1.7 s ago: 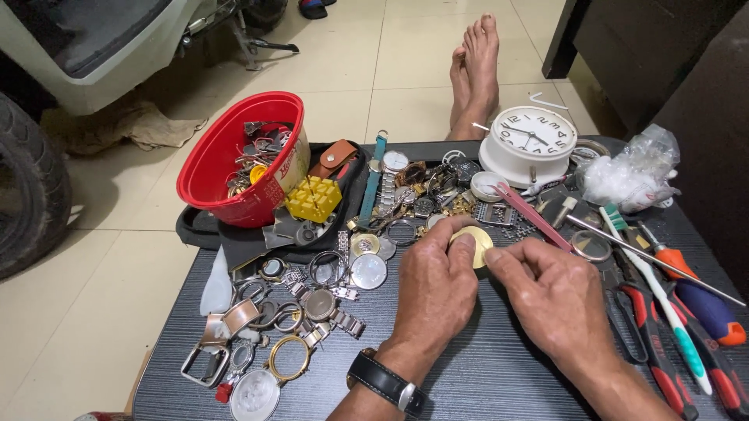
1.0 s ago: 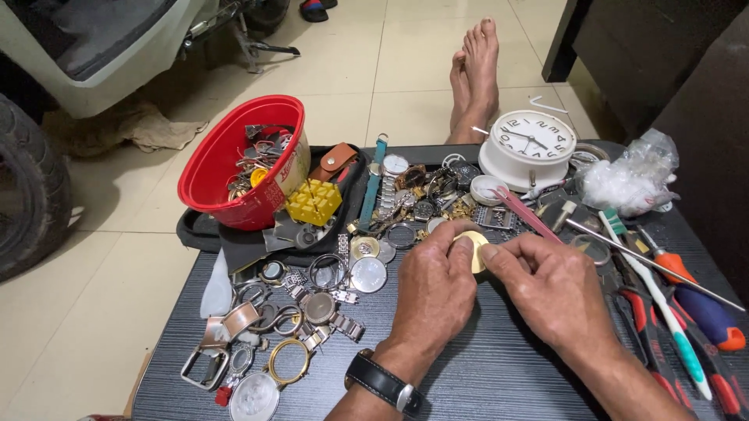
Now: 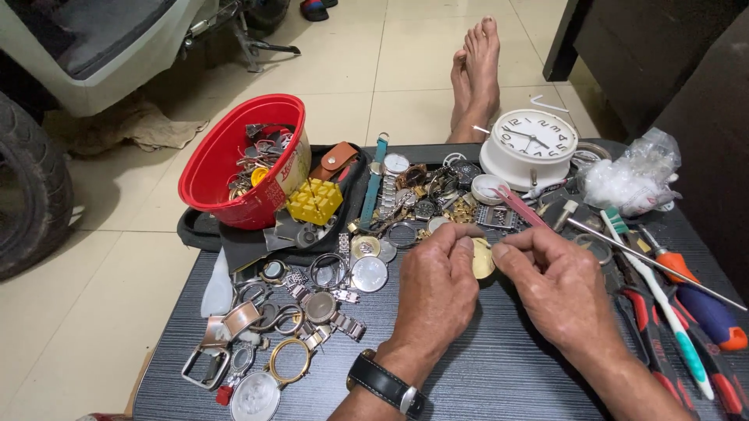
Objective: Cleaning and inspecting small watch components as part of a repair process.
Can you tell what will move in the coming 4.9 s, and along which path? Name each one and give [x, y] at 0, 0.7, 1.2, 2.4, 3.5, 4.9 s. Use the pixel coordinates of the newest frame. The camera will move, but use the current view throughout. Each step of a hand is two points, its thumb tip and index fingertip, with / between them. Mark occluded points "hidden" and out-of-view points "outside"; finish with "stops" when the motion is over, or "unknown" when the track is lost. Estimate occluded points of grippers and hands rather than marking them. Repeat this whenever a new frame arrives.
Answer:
round gold watch dial: [476, 256] [474, 256] [468, 249] [487, 243] [465, 238] [465, 237]
left hand: [468, 245]/[483, 237] [466, 245]/[484, 236] [456, 238]/[466, 227] [471, 261]/[480, 257] [458, 238]/[462, 221] [458, 238]/[462, 220]
right hand: [502, 257]/[498, 258] [499, 260]/[497, 263] [498, 281]/[494, 283] [510, 244]/[505, 232] [495, 265]/[493, 265] [485, 272]/[483, 269]

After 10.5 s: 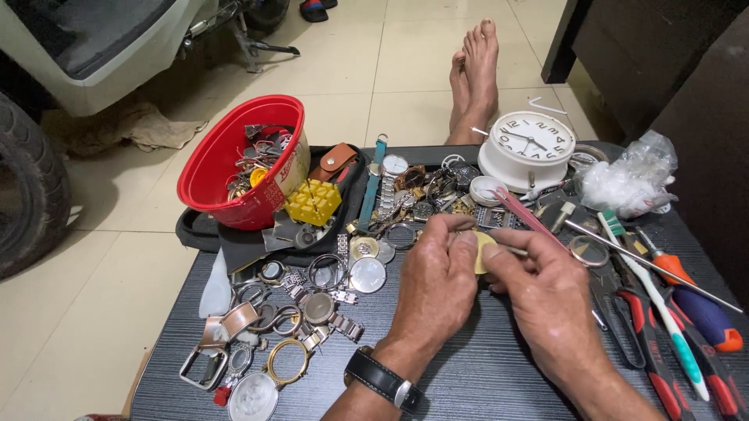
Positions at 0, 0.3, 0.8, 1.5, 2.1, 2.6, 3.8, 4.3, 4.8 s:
round gold watch dial: [477, 251] [480, 240] [465, 234] [466, 238] [468, 244] [468, 242] stops
left hand: [468, 241]/[471, 222] [473, 248]/[469, 226] [458, 234]/[458, 222] [457, 235]/[463, 219] stops
right hand: [489, 261]/[492, 239] [498, 251]/[499, 232] [485, 272]/[481, 262] [487, 264]/[488, 267] [487, 260]/[486, 265] [493, 261]/[492, 265] [487, 267]/[489, 273] [494, 265]/[495, 268] [482, 277]/[482, 279]

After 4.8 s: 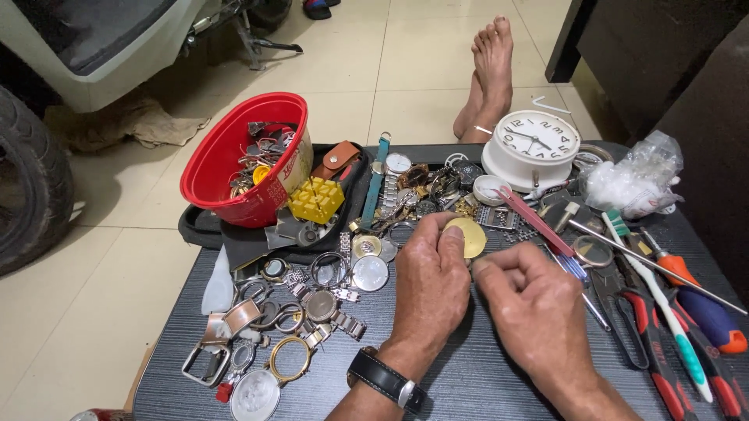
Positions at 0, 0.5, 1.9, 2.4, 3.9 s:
right hand: [484, 275]/[485, 278] [489, 274]/[489, 278] [492, 263]/[491, 262] stops

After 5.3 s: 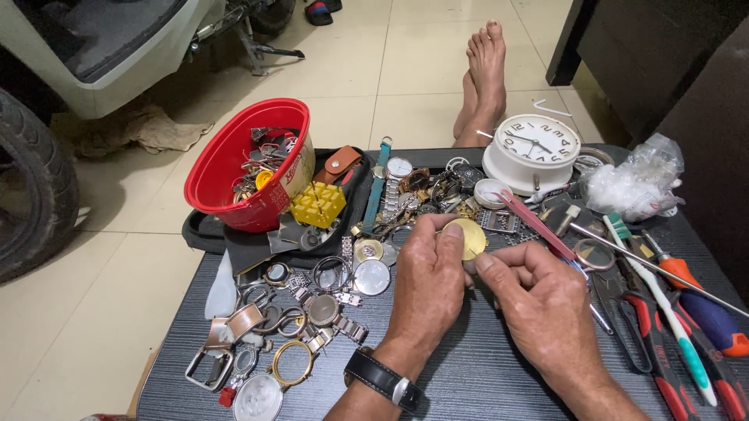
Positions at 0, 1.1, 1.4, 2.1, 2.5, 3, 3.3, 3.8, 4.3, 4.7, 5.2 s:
round gold watch dial: [466, 239] [481, 243] [471, 241] [475, 246] [477, 249] [474, 246] [476, 248] [479, 253] stops
left hand: [455, 231]/[464, 222] [484, 246]/[476, 225] [464, 242]/[469, 217] [468, 243]/[475, 221] [478, 245]/[458, 209] [466, 244]/[474, 225] [469, 245]/[476, 224] [472, 249]/[482, 231] [472, 248]/[481, 231] [471, 248]/[479, 229] [475, 247]/[468, 211]
right hand: [485, 269]/[486, 275] [500, 249]/[506, 241] [494, 268]/[494, 269] [495, 261]/[497, 265] [495, 258]/[495, 252] [496, 266]/[499, 268] [499, 264]/[502, 269] [497, 257]/[499, 263] [494, 261]/[497, 267] [497, 262]/[501, 266] [499, 257]/[495, 261]

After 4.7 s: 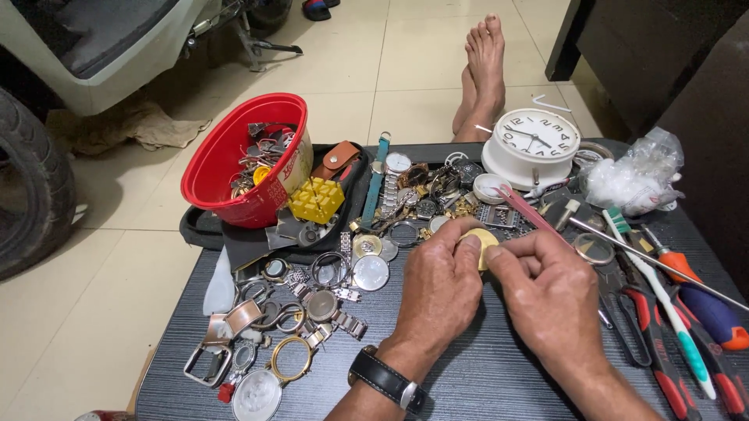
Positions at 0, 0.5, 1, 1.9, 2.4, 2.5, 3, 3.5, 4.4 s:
left hand: [472, 245]/[479, 225] [476, 243]/[469, 208] [462, 232]/[469, 232] [462, 232]/[467, 231] [459, 234]/[464, 235] [459, 234]/[464, 233] [460, 235]/[462, 232] [452, 229]/[459, 231] [457, 232]/[466, 230]
right hand: [497, 259]/[501, 263] [499, 254]/[495, 257] [496, 268]/[499, 275] [499, 268]/[500, 277] [493, 274]/[494, 285] [484, 283]/[488, 295] [483, 276]/[486, 287] [489, 276]/[491, 284] [495, 260]/[496, 270]

